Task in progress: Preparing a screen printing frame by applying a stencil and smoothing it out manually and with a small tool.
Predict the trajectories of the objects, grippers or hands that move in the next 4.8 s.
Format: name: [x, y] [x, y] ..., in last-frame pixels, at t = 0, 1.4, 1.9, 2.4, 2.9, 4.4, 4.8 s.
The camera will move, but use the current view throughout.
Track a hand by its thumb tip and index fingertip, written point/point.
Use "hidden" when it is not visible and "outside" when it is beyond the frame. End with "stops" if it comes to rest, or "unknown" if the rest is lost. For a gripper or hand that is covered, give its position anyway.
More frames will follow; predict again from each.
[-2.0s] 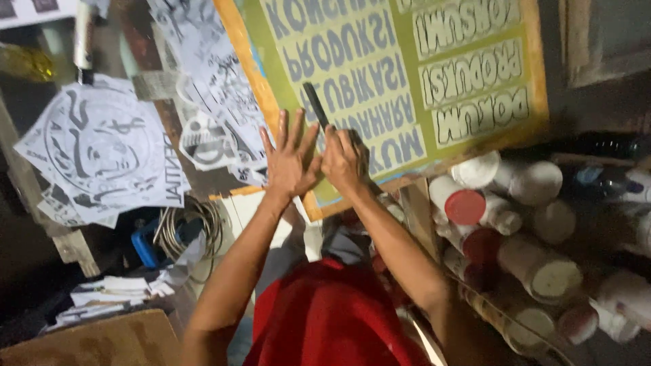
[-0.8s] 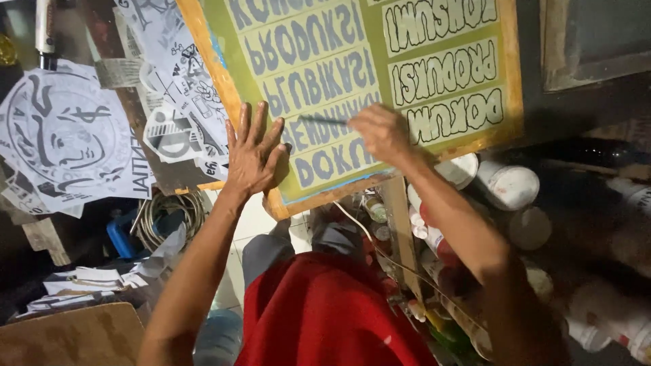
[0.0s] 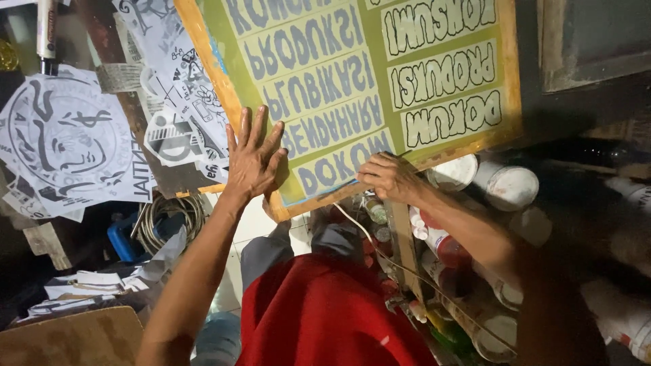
left hand: [284, 149]/[284, 124] [333, 209]/[316, 170] [333, 212]/[315, 175] [310, 154]/[279, 120] [280, 146]/[268, 123] [295, 188]/[284, 170] [300, 186]/[292, 171]
right hand: [371, 180]/[368, 182] [353, 175]/[372, 144] [359, 173]/[378, 143] [361, 175]/[384, 145] [421, 153]/[442, 133] [407, 143]/[408, 140] [409, 148]/[410, 144]

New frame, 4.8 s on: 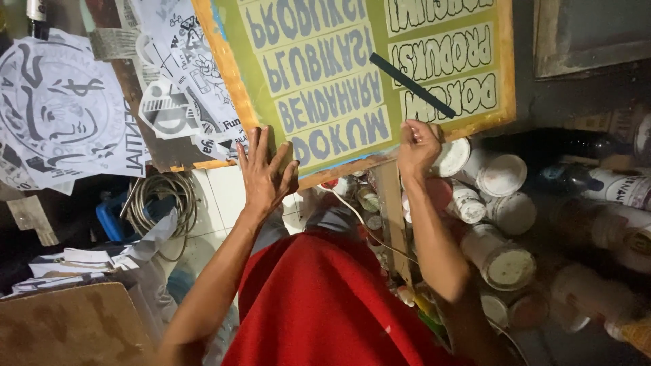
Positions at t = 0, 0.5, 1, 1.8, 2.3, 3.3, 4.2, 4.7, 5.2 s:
right hand: [405, 127]/[406, 124] [388, 121]/[390, 119] [387, 123]/[390, 123] [382, 137]/[389, 130] [388, 132]/[400, 121] [387, 125]/[394, 115] [386, 124]/[394, 115] [386, 125]/[394, 114] [399, 128]/[397, 120]

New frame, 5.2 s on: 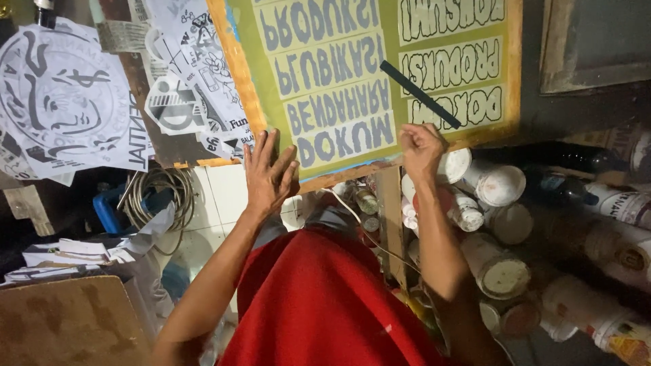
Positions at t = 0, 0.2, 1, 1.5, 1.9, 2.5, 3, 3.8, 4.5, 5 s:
black flat scraper strip: [420, 95] [420, 95] [420, 95] [420, 95] [420, 96] [311, 112] [325, 104] [409, 86] [264, 119] [194, 99]
left hand: [296, 163]/[296, 150] [296, 162]/[291, 146] [306, 161]/[301, 145] [303, 163]/[300, 145] [301, 164]/[298, 147] [299, 165]/[295, 147] [297, 166]/[295, 148] [298, 165]/[296, 147] [246, 167]/[234, 144] [213, 134]/[193, 119]
right hand: [405, 136]/[403, 128] [423, 138]/[424, 130] [389, 133]/[391, 129] [397, 130]/[398, 127] [439, 126]/[443, 114] [327, 163]/[328, 146] [335, 150]/[333, 139] [404, 132]/[404, 123] [278, 164]/[276, 153] [238, 162]/[236, 144]

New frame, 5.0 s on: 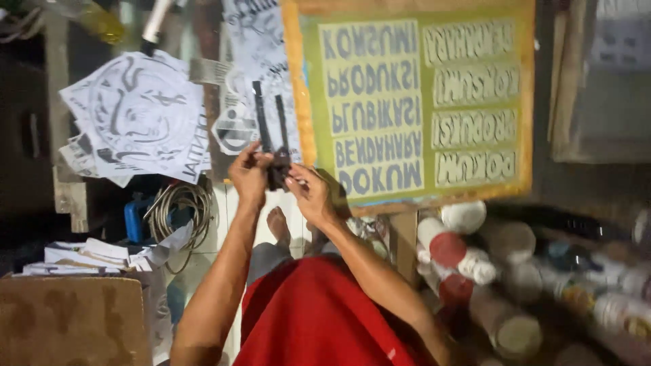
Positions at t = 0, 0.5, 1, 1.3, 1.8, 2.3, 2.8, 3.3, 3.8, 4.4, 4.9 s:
black flat scraper strip: [262, 124] [167, 123] [171, 134] stops
wooden screen printing frame with green mesh: [424, 108] [424, 108] [425, 110] [431, 99] [331, 35] [370, 82] [396, 106] [402, 104] [413, 93] stops
paper stencil with outlined BENDAHARA letters: [469, 42] [469, 42] [469, 42] [469, 42] [469, 42] [469, 42] [469, 42] [469, 42] [469, 42] [369, 160] [375, 148]
left hand: [271, 155]/[257, 140] [183, 150]/[162, 142] [329, 231]/[327, 218] [323, 228]/[319, 212] outside outside outside/[416, 12] [259, 71]/[247, 61] [330, 185]/[333, 167] [337, 189]/[337, 160] [348, 160]/[341, 140]
right hand: [292, 180]/[294, 165] [390, 145]/[391, 138] [391, 4]/outside outside outside [443, 183]/[428, 182] [443, 195]/[406, 187] [418, 210]/[420, 206] [391, 185]/[382, 176] [388, 177]/[389, 177] [418, 162]/[427, 148]

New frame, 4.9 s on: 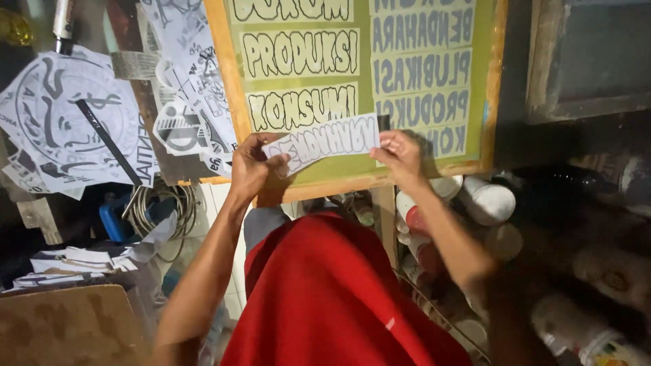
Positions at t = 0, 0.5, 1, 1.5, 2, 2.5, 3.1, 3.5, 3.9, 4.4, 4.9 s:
left hand: [294, 158]/[283, 136] [281, 150]/[273, 134] [278, 150]/[269, 134] [199, 160]/[183, 151] [287, 156]/[279, 139] [289, 158]/[281, 141] [289, 160]/[282, 142] [259, 157]/[251, 138] [279, 159]/[276, 139] [300, 158]/[296, 136] [300, 161]/[295, 137]
right hand: [370, 151]/[380, 134] [372, 155]/[382, 150] [372, 154]/[382, 149] [372, 154]/[382, 148] [375, 156]/[383, 150] [375, 155]/[383, 151] [376, 154]/[383, 151] [381, 156]/[384, 152] [386, 143]/[386, 138] [364, 143]/[368, 135] [376, 146]/[380, 129]

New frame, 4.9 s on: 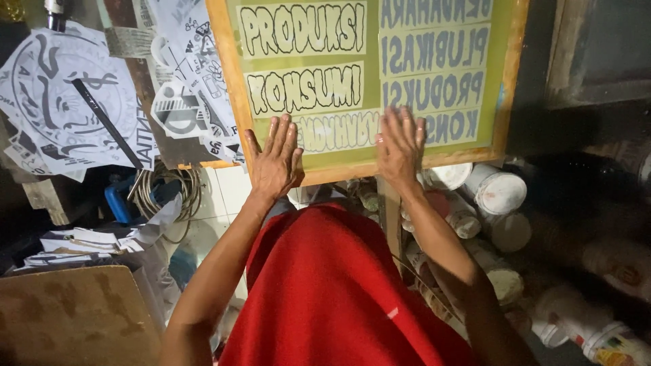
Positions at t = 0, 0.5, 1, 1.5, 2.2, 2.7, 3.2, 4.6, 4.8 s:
paper stencil with outlined KONSUMI letters: [305, 89] [305, 89] [305, 89] [300, 89] [322, 83] [324, 82] [321, 80] [321, 85] [321, 86]
left hand: [301, 148]/[295, 123] [294, 151]/[287, 125] [280, 154]/[274, 137] [248, 135]/[229, 107] [276, 95]/[268, 82] [280, 92]/[269, 76] [250, 91]/[241, 75] [280, 98]/[276, 78] [280, 99]/[276, 78]
right hand: [380, 133]/[385, 115] [365, 158]/[378, 132] [327, 113]/[326, 115] [322, 103]/[323, 108] [377, 77]/[387, 57] [378, 75]/[391, 62] [408, 65]/[417, 57] [379, 91]/[379, 86] [378, 93]/[378, 88]

